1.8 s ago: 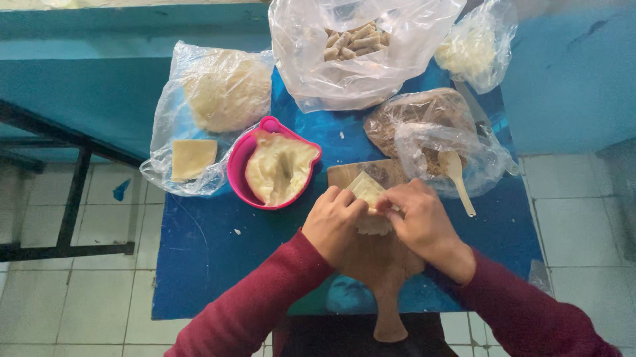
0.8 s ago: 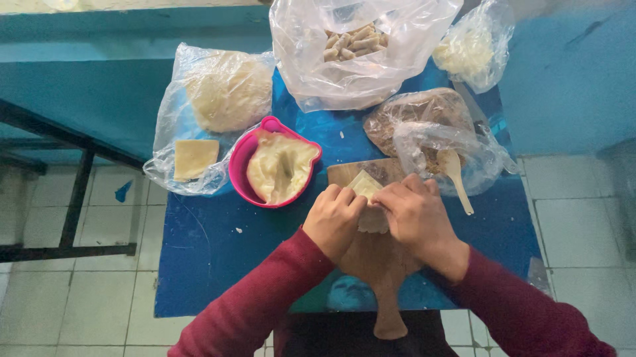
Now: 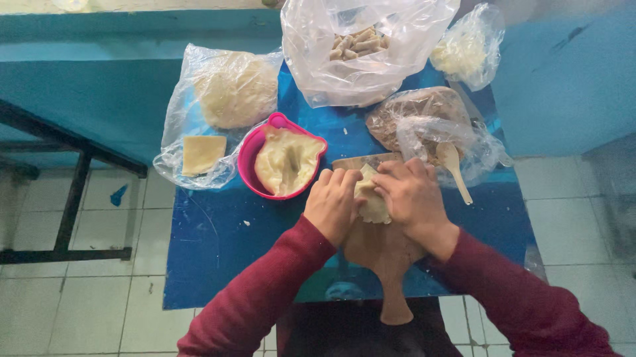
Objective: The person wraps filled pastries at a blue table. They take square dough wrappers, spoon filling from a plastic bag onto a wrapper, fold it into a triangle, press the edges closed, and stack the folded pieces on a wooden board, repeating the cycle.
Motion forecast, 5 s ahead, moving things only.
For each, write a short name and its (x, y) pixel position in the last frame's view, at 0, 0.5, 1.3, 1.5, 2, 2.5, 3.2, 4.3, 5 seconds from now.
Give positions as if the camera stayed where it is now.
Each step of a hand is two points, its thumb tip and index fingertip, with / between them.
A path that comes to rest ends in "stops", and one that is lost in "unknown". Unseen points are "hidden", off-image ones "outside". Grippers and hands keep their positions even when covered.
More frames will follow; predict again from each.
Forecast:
small cream plastic spoon: (454, 169) (454, 169) (454, 169) (454, 169) (454, 169) (455, 153) (426, 199) (454, 164) (454, 164)
dough wrapper rolled with filling: (368, 179) (381, 178) (404, 39) hidden hidden hidden hidden hidden hidden
left hand: (362, 203)/(360, 178) (376, 183)/(373, 169) (373, 186)/(369, 171) (372, 188)/(364, 185) (357, 199)/(346, 197) (356, 205)/(346, 200) (358, 205)/(351, 200) (360, 208)/(363, 200) (369, 211)/(369, 203)
right hand: (377, 192)/(375, 182) (390, 167)/(380, 170) (418, 45)/(424, 25) (390, 25)/outside (450, 189)/(469, 179) (464, 152)/(465, 151) (454, 205)/(445, 202) (446, 196)/(451, 183) (389, 207)/(394, 197)

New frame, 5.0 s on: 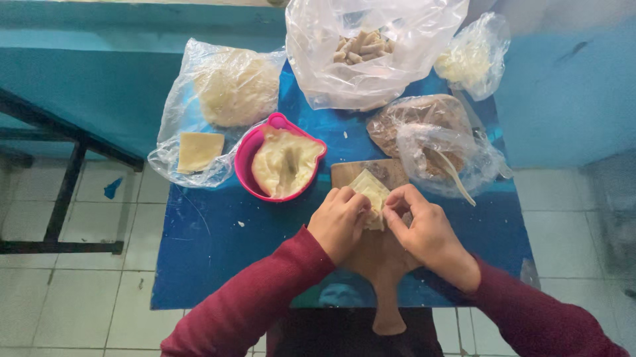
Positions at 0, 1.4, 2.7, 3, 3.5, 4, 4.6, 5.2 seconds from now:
left hand: (365, 216)/(366, 209) (362, 217)/(362, 212) (360, 214)/(361, 209) (356, 204)/(355, 203) (353, 201)/(353, 197) (360, 212)/(359, 207) (353, 211)/(358, 202) (356, 207)/(357, 201)
right hand: (386, 214)/(391, 203) (379, 218)/(384, 212) (378, 216)/(374, 206) (374, 210)/(374, 205) (377, 208)/(366, 196) (377, 206)/(371, 196) (376, 202)/(376, 199) (376, 204)/(374, 201)

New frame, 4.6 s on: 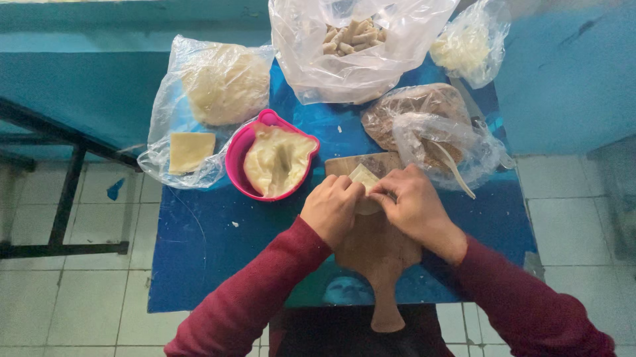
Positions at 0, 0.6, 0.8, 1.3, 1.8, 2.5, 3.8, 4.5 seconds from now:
small cream plastic spoon: (452, 167) (452, 167) (452, 167) (452, 167) (452, 167) (452, 167) (454, 152) (383, 230)
dough wrapper rolled with filling: (366, 184) (364, 181) (363, 180) (360, 177) (358, 172) hidden hidden hidden
small stack of square dough wrappers: (367, 206) (367, 206) (367, 206) (367, 206) (367, 206) (367, 206) (363, 225) (366, 219)
left hand: (352, 207)/(356, 197) (354, 202)/(355, 197) (351, 199)/(354, 192) (350, 196)/(353, 188) (350, 188)/(340, 179) (352, 182)/(344, 178) (343, 225)/(335, 217) (346, 229)/(333, 225)
right hand: (375, 197)/(374, 193) (375, 199)/(372, 196) (375, 195)/(372, 192) (372, 191)/(370, 187) (365, 181)/(364, 173) (406, 60)/(418, 40) (472, 149)/(469, 149) (419, 242)/(410, 229)

